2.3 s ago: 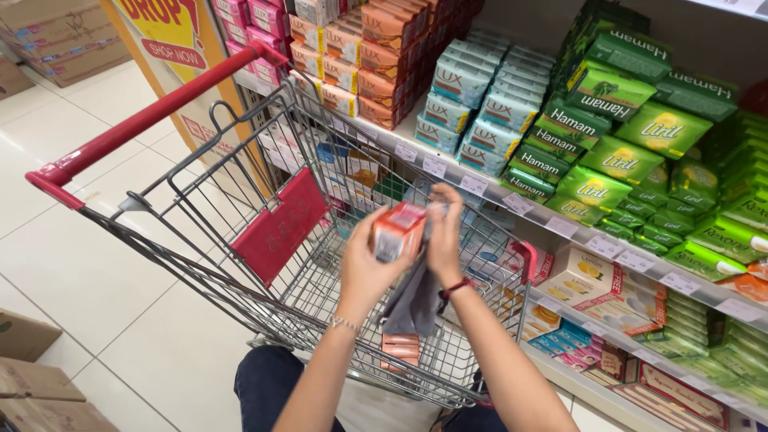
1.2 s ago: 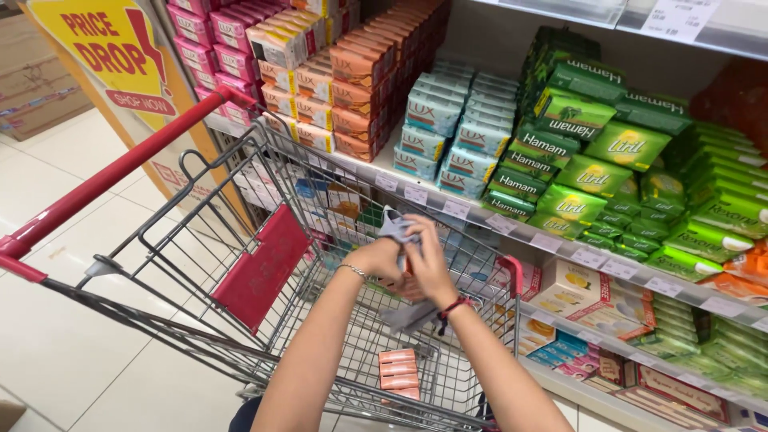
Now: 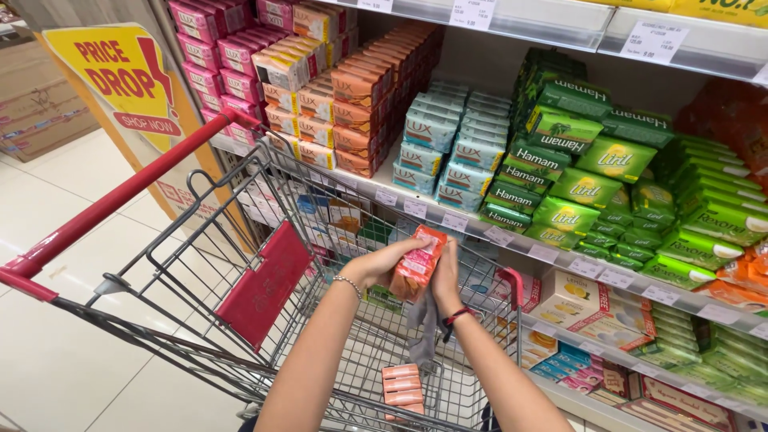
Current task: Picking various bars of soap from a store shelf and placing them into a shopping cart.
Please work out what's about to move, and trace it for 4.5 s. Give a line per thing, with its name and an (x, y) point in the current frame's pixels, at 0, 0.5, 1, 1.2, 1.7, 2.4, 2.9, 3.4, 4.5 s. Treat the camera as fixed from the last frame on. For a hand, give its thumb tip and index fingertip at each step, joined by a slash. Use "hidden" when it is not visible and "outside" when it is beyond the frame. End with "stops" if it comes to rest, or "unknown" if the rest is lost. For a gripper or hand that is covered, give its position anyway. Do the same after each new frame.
orange Lux soap multipack: (418, 263) (392, 255) (397, 251) (402, 241) (417, 235) (408, 233) (412, 239) (397, 94) (398, 24)
grey dotted cloth: (422, 324) (413, 316) (401, 324) stops
left hand: (427, 239)/(433, 245) (392, 225)/(401, 248) (382, 212)/(400, 237) (375, 204)/(388, 226) (381, 203)/(388, 220) (403, 255)/(410, 216) (395, 250)/(416, 225) (387, 212)/(375, 188) (388, 208)/(378, 189)
right hand: (445, 242)/(435, 233) (424, 250)/(417, 241) (412, 255)/(416, 226) (408, 262)/(428, 222) (431, 244)/(440, 223) (431, 245)/(435, 218) (407, 262)/(427, 223) (392, 130)/(426, 83) (407, 37)/(421, 9)

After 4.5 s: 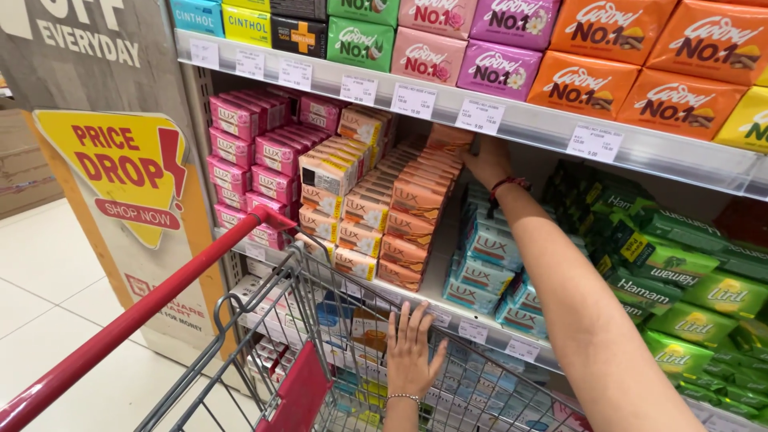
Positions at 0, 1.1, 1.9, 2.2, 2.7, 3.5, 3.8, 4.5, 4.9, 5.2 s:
orange Lux soap multipack: outside outside outside outside outside outside outside (450, 419) (468, 397) (468, 394)
grey dotted cloth: outside outside outside outside outside outside outside (485, 428) outside outside
left hand: (445, 339)/(432, 315) (446, 338)/(432, 315) (436, 410)/(428, 351) outside outside outside/(407, 430) (430, 373)/(433, 389) (438, 353)/(429, 366) (462, 385)/(432, 364) (456, 378)/(437, 360)
right hand: (458, 153)/(474, 129) (454, 150)/(462, 126) outside outside outside outside outside/(462, 415) outside/(483, 387) outside/(488, 369) outside/(489, 368)

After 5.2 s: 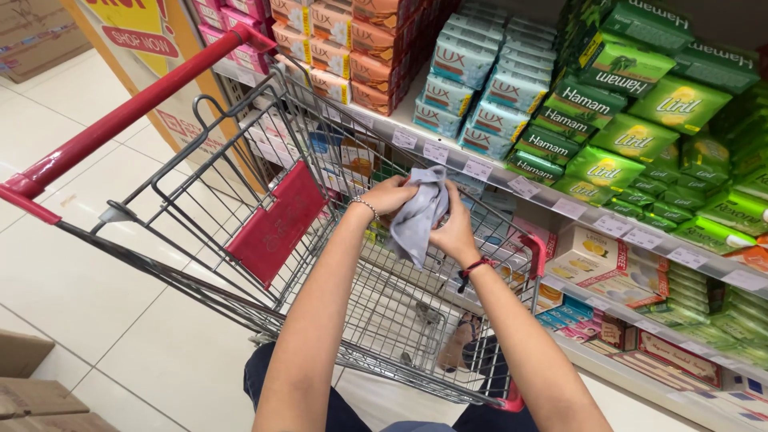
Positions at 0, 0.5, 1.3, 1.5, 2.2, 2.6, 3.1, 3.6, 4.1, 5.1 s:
orange Lux soap multipack: (410, 191) (412, 189) (391, 210) (389, 200) (398, 142) outside outside outside outside outside
grey dotted cloth: (420, 214) (412, 222) (411, 224) (417, 218) (384, 281) stops
wire shopping cart with red handle: (352, 254) (352, 254) (352, 254) (352, 254) (352, 254) (352, 254) (352, 254) (352, 254) (352, 254) (375, 262)
left hand: (416, 191)/(407, 182) (415, 205)/(393, 192) (408, 207)/(386, 198) (404, 194)/(385, 190) (368, 127)/(386, 137) outside outside outside (387, 263)/(371, 220) (404, 397)/(422, 368)
right hand: (409, 225)/(437, 176) (398, 234)/(430, 177) (396, 241)/(420, 187) (402, 231)/(426, 187) (392, 188)/(397, 151) outside outside outside (420, 215)/(423, 184) (502, 318)/(507, 284)

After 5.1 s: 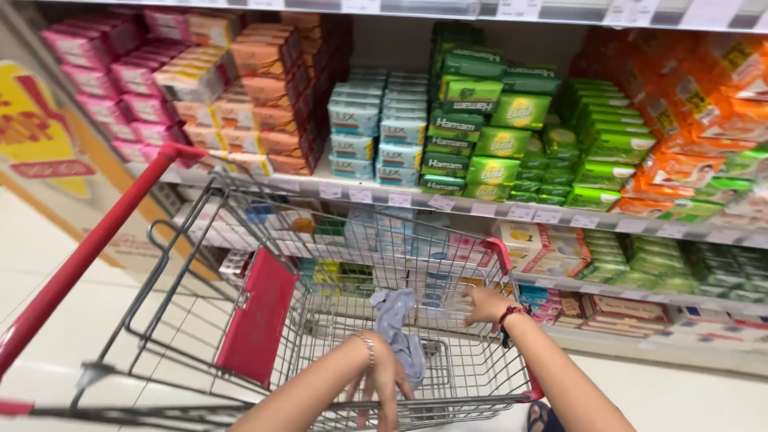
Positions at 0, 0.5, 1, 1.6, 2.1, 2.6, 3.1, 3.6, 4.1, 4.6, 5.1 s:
grey dotted cloth: (398, 330) (398, 330) (398, 330) (445, 309) (448, 313) (385, 194) (273, 229) (261, 234) stops
wire shopping cart with red handle: (336, 312) (381, 315) (397, 308) (396, 305) (407, 310) (415, 304) stops
green Hamam soap bar: (473, 62) (473, 62) (473, 62) (473, 62) (473, 62) (473, 62) (473, 62) (473, 62) (489, 53) (493, 95) (476, 196)
green Hamam soap bar: (529, 79) (529, 79) (529, 79) (529, 79) (529, 79) (529, 79) (529, 79) (529, 79) (529, 58) (523, 68) (531, 133)
left hand: outside/(405, 400) outside/(475, 414) (493, 420)/(489, 399) (498, 428)/(505, 402) (425, 262)/(418, 243) (351, 146)/(320, 132) (224, 188)/(211, 211) (460, 87)/(433, 38) (478, 95)/(478, 40) (457, 113)/(476, 55) (438, 194)/(471, 167)
right hand: (466, 328)/(463, 296) (529, 335)/(520, 310) (529, 321)/(523, 294) (454, 328)/(434, 305) (448, 288)/(448, 284) (389, 144)/(387, 108) (306, 219)/(285, 185) (527, 90)/(544, 52) (528, 81)/(535, 41) (529, 75)/(527, 29) (513, 144)/(544, 98)

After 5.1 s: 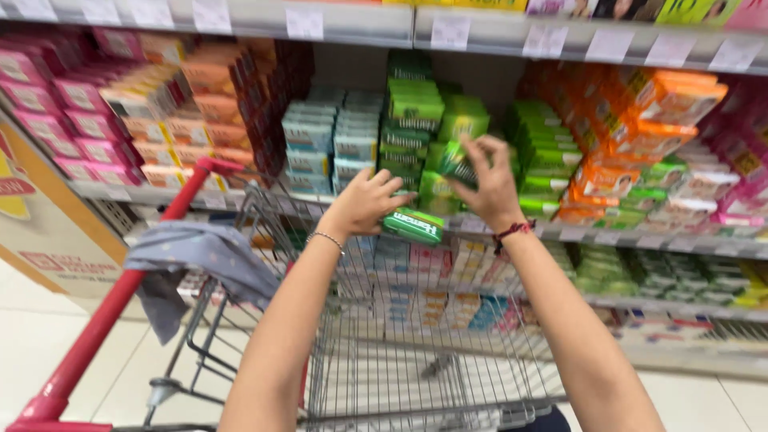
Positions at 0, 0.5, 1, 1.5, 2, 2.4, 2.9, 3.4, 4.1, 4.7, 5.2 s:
green Hamam soap bar: (414, 224) (389, 338) (386, 381) stops
green Hamam soap bar: (461, 163) (419, 342) (423, 379) (424, 367) stops
light green Hamam soap multipack: (414, 104) (414, 104) (414, 104) (414, 104) (415, 115) (421, 191) (394, 338) (405, 344) stops
dark green Hamam soap multipack: (406, 138) (406, 138) (406, 138) (406, 138) (406, 138) (406, 138) (406, 138) (406, 138) (394, 197) (381, 315) (376, 308)
left hand: (384, 221)/(413, 194) (380, 345)/(369, 326) (362, 386)/(372, 368) (393, 171)/(397, 135) (405, 151)/(396, 120) (400, 230)/(400, 193) (369, 298)/(373, 247) (396, 243)/(358, 197) (391, 246)/(361, 199) (386, 237)/(358, 197) (385, 239)/(357, 193)
right hand: (449, 173)/(471, 130) (419, 351)/(407, 327) (411, 366)/(398, 346) (455, 174)/(457, 158) (416, 158)/(426, 121) (422, 223)/(433, 203) (402, 354)/(403, 328) (392, 172)/(394, 135) (390, 215)/(403, 183) (387, 331)/(384, 314) unknown

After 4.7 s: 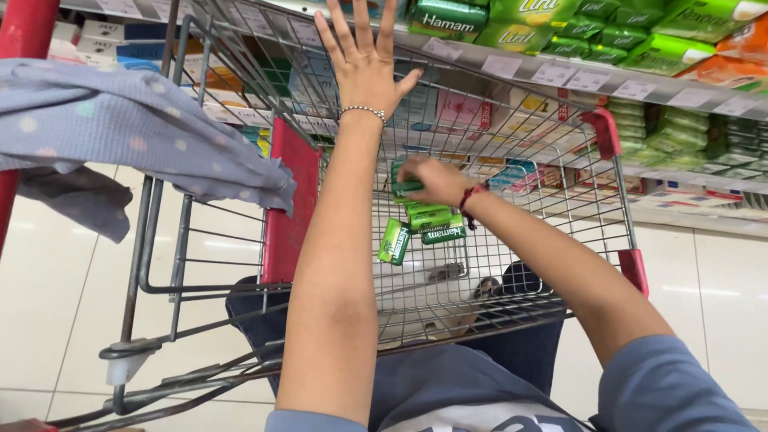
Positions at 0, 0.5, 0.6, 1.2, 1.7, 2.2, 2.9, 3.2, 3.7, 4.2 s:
dark green Hamam soap multipack: (408, 180) (423, 185) stops
lime green Liril soap multipack: outside outside outside outside (409, 167) (401, 173) (398, 180) (402, 171) (499, 186) (513, 202)

